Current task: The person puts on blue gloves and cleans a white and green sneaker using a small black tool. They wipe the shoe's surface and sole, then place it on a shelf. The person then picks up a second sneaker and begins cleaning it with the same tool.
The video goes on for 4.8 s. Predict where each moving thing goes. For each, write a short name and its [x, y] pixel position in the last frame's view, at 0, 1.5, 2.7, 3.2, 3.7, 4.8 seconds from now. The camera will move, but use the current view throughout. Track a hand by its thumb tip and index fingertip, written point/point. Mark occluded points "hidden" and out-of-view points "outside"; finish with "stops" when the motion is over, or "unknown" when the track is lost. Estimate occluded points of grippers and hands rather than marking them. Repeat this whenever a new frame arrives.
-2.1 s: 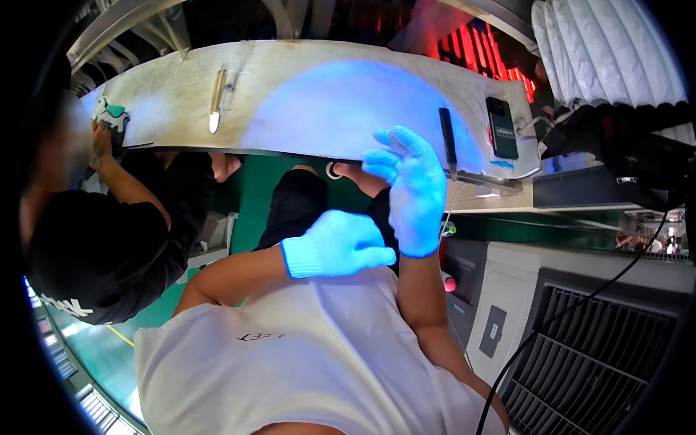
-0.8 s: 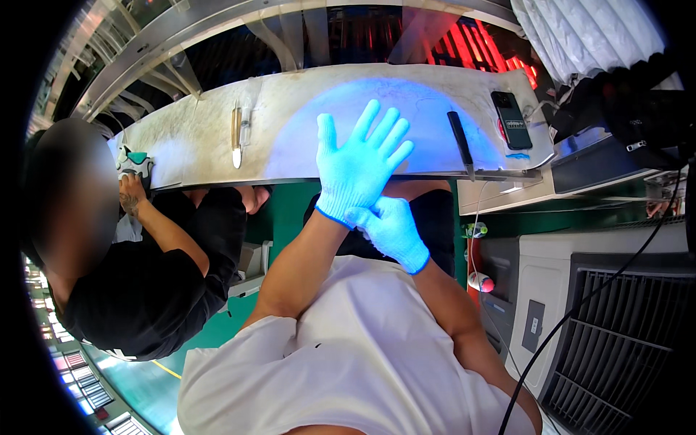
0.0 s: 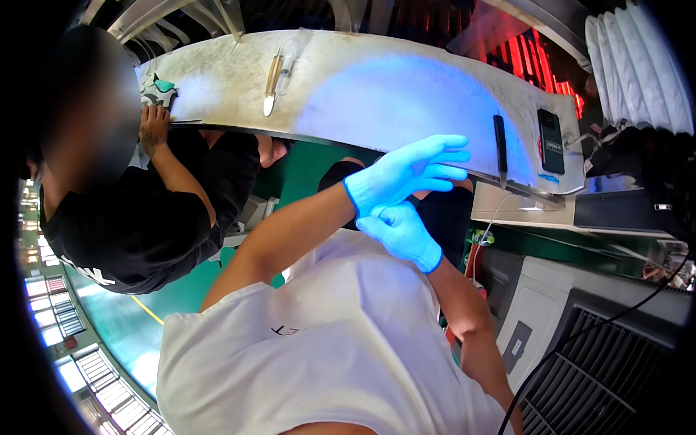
left hand: [443, 138]/[461, 137] [418, 169]/[430, 145] [368, 150]/[421, 175] [334, 195]/[411, 191] [395, 245]/[422, 188] [371, 238]/[408, 193]
right hand: [364, 220]/[371, 224] [349, 226]/[359, 230] [399, 221]/[409, 198] [328, 228]/[334, 203] [373, 249]/[386, 191] [360, 243]/[363, 234]

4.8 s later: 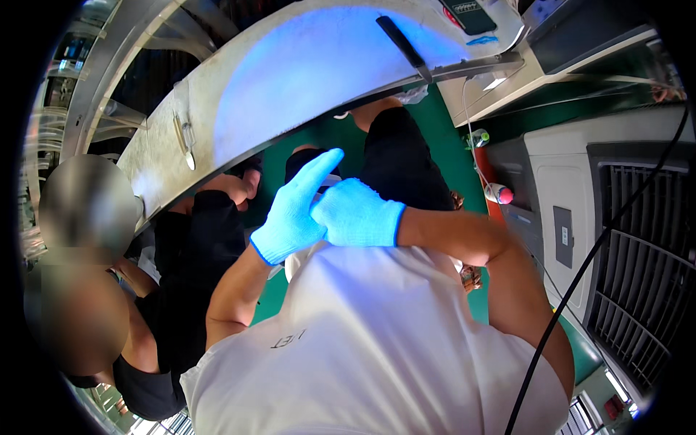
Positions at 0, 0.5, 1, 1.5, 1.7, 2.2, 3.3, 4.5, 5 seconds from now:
white and green sneaker: hidden hidden hidden hidden hidden hidden hidden [301, 81] [316, 83]
left hand: [334, 217]/[336, 156] [324, 218]/[304, 129] [370, 213]/[338, 121] unknown
right hand: [328, 227]/[328, 217] [341, 222]/[312, 142] [303, 213]/[278, 156] [398, 50]/[393, 30] [388, 48]/[385, 29] [379, 55]/[382, 35] [379, 50]/[383, 34] [340, 72]/[313, 42] [380, 76]/[375, 69]

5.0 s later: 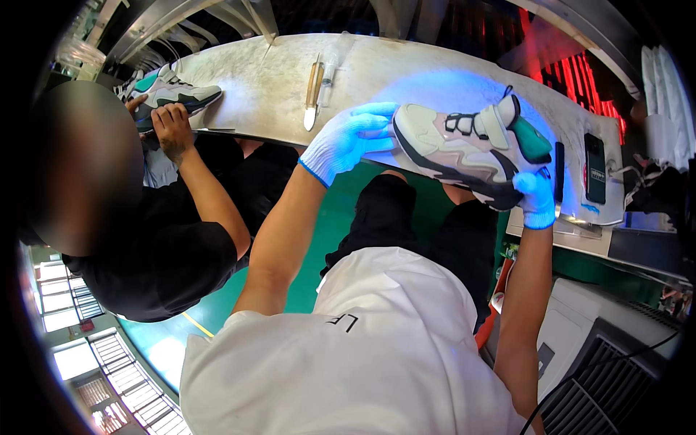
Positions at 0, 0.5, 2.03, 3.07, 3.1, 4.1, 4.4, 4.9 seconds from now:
white and green sneaker: [470, 147] [472, 158] [466, 156] [470, 149] [470, 148] [462, 167] stops
left hand: [386, 121]/[400, 110] [389, 126]/[403, 116] [387, 130]/[400, 119] [421, 171]/[426, 109] [420, 173]/[425, 110] [426, 192]/[427, 128] [429, 193]/[429, 124] [439, 190]/[432, 119]
right hand: [514, 180]/[512, 168] [512, 197]/[520, 154] [515, 185]/[507, 143] [509, 164]/[500, 144] [509, 166]/[500, 145] [498, 194]/[497, 154] [499, 191]/[500, 153] [496, 188]/[499, 154]

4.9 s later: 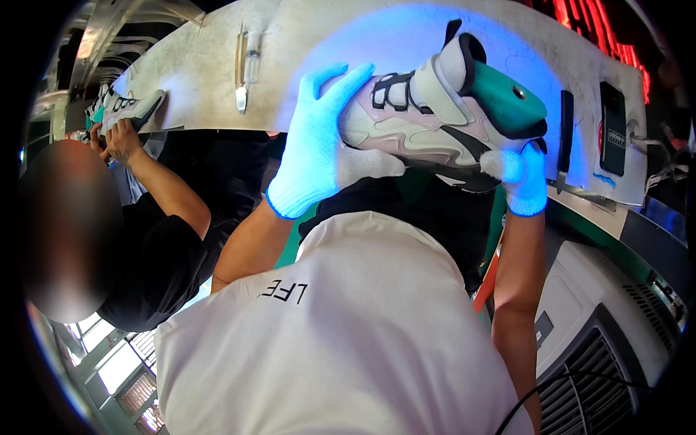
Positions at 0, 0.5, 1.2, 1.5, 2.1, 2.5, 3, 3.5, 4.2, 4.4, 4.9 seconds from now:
white and green sneaker: [437, 120] [444, 117] [450, 115] [451, 116] [447, 119] [456, 101] [454, 114] [452, 117] [444, 135] [438, 112] [440, 150]
black-handled knife tool: [565, 136] [565, 136] [565, 136] [565, 136] [565, 136] [565, 136] [547, 167] [503, 164] [514, 175] [505, 151] [507, 141]
left hand: [395, 164]/[373, 72] [396, 156]/[379, 70] [409, 162]/[392, 68] [407, 157]/[399, 66] [415, 169]/[412, 66] [430, 137]/[425, 44] [427, 166]/[421, 57] [420, 170]/[410, 60] [422, 169]/[409, 86] [419, 155]/[415, 54] [422, 198]/[430, 122]
right hand: [477, 153]/[482, 105] [473, 150]/[473, 99] [433, 165]/[505, 119] [430, 160]/[500, 123] [446, 171]/[491, 125] [524, 134]/[556, 114] [574, 122]/[562, 136] [528, 117]/[518, 119] [525, 144]/[516, 133] [546, 118]/[522, 132] [528, 105]/[500, 124]

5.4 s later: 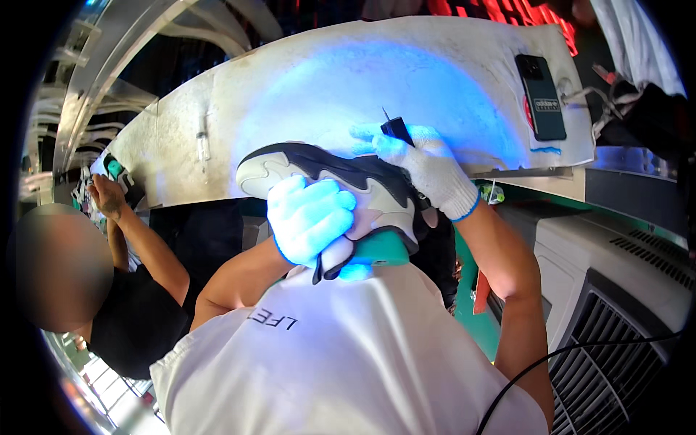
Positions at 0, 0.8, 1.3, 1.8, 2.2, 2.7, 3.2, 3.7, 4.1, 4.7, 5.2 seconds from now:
white and green sneaker: [343, 198] [336, 194] [338, 186] [342, 184] [357, 159] [344, 145] [348, 154] [317, 107] [329, 85] [327, 93] [328, 96]
black-handled knife tool: [400, 137] [417, 77] [427, 101] [427, 101] [427, 101] [427, 101] [427, 101] [427, 101] [427, 101] [435, 89] [381, 81]
left hand: [374, 258]/[346, 210] [366, 230]/[357, 230] [363, 233]/[360, 228] [367, 240]/[359, 222] [335, 209]/[309, 148] [251, 170]/[215, 112] [249, 161]/[229, 125] [244, 118]/[249, 114] [316, 140]/[262, 63] [323, 136]/[268, 80] [323, 139]/[269, 78]
right hand: [375, 141]/[361, 133] [398, 73]/[417, 47] [309, 148]/[323, 156] [308, 157]/[308, 143] [416, 242]/[436, 138] [370, 182]/[374, 121] [374, 178]/[376, 127] [365, 98]/[362, 80] [370, 78]/[382, 66] [439, 46]/[430, 50] [417, 21]/[407, 51]

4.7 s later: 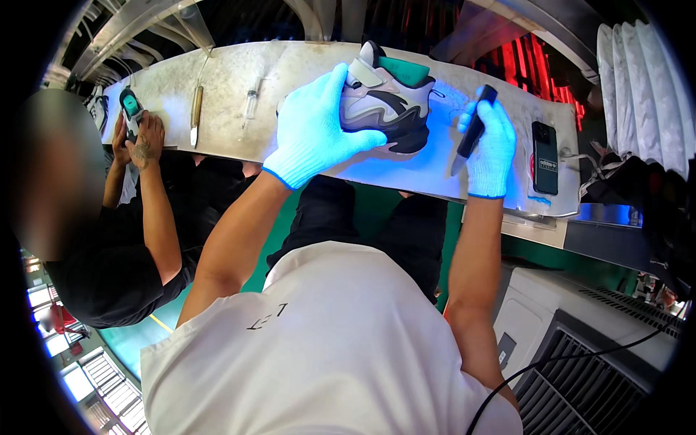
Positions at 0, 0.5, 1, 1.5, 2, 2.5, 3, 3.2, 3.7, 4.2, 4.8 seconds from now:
white and green sneaker: [378, 107] [379, 109] [380, 108] [371, 124] hidden hidden hidden hidden hidden hidden hidden
black-handled knife tool: [473, 129] [439, 110] [475, 110] [472, 123] [472, 123] [472, 113] [472, 120] stops
left hand: [377, 137]/[351, 73] [378, 139]/[351, 72] [375, 138]/[357, 76] [309, 87]/[303, 68] [325, 99]/[313, 86] [322, 98]/[309, 81] [287, 125]/[369, 111] [282, 142]/[378, 126] [294, 159]/[383, 170] [359, 138]/[371, 125] [380, 112]/[376, 112]
right hand: [483, 99]/[475, 100] [476, 76]/[463, 95] [464, 86]/[475, 87] [387, 152]/[394, 121] unknown

